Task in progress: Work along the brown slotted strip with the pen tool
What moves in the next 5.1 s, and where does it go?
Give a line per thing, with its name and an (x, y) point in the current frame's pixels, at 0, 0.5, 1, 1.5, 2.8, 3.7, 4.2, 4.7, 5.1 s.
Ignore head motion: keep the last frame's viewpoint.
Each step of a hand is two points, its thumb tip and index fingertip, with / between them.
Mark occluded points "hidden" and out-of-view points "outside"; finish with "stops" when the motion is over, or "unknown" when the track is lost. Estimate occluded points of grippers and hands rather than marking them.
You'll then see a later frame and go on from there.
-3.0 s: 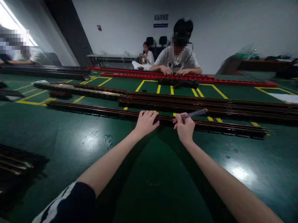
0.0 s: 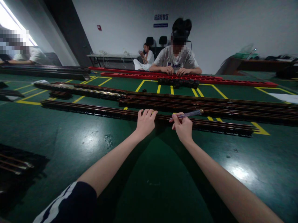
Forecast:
brown slotted strip: (132, 115) (129, 115) (128, 115) (129, 115) (129, 115) (126, 114) (121, 114) stops
left hand: (152, 118)/(158, 113) (149, 118)/(156, 112) (151, 117)/(157, 113) (158, 120)/(157, 113) (158, 119)/(157, 114) (155, 118)/(159, 113) (151, 118)/(158, 113) (148, 118)/(155, 112) (151, 117)/(157, 113)

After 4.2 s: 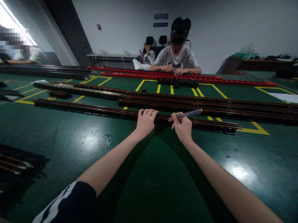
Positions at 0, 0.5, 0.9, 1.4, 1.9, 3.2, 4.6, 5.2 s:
brown slotted strip: (121, 113) (119, 113) (119, 113) (118, 113) (118, 113) (118, 113) (112, 113) (110, 112)
left hand: (151, 118)/(158, 112) (148, 118)/(155, 112) (151, 117)/(157, 113) (158, 119)/(158, 112) (157, 119)/(157, 113) (156, 118)/(156, 114) (150, 118)/(157, 113) (148, 118)/(154, 113)

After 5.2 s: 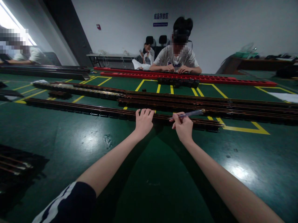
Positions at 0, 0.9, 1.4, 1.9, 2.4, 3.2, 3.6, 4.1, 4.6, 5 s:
brown slotted strip: (109, 112) (109, 113) (109, 112) (109, 113) (109, 112) (103, 112) (101, 112) stops
left hand: (148, 118)/(154, 113) (157, 119)/(157, 113) (158, 119)/(157, 113) (158, 119)/(156, 114) (157, 119)/(158, 113) (152, 118)/(158, 113) (149, 119)/(156, 113) (148, 118)/(155, 113) (156, 119)/(158, 113) (158, 119)/(157, 113)

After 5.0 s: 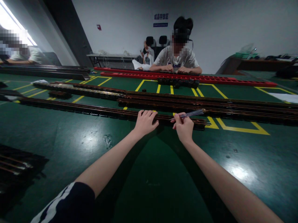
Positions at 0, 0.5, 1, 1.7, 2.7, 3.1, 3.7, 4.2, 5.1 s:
brown slotted strip: (100, 111) (100, 112) (100, 112) (100, 111) (94, 111) stops
left hand: (158, 120)/(157, 113) (158, 120)/(157, 114) (158, 119)/(157, 114) (157, 119)/(159, 113) (151, 118)/(157, 113) (150, 118)/(156, 113) (150, 118)/(156, 113) (150, 117)/(157, 113) (158, 120)/(159, 113)

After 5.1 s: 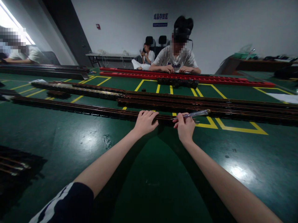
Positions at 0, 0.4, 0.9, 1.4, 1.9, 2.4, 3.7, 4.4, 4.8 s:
translucent pen tool: (192, 115) (191, 115) (193, 116) (193, 117) (196, 120) (195, 120) (203, 120) (202, 120) (205, 119)
left hand: (158, 120)/(158, 113) (158, 120)/(158, 114) (158, 120)/(157, 114) (163, 121)/(160, 112) (169, 121)/(166, 116) stops
right hand: (179, 112)/(177, 117) (178, 112)/(176, 118) (179, 113)/(177, 119) (181, 114)/(178, 119) (180, 118)/(178, 121) (180, 119)/(178, 121) (186, 117)/(185, 121) (185, 117)/(184, 121) (190, 115)/(187, 121)

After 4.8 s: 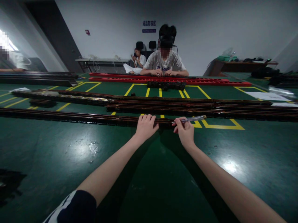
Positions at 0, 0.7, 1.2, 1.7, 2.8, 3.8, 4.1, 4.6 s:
left hand: (157, 123)/(155, 118) (157, 123)/(155, 118) (159, 123)/(155, 118) (158, 122)/(155, 118) (154, 122)/(158, 117) stops

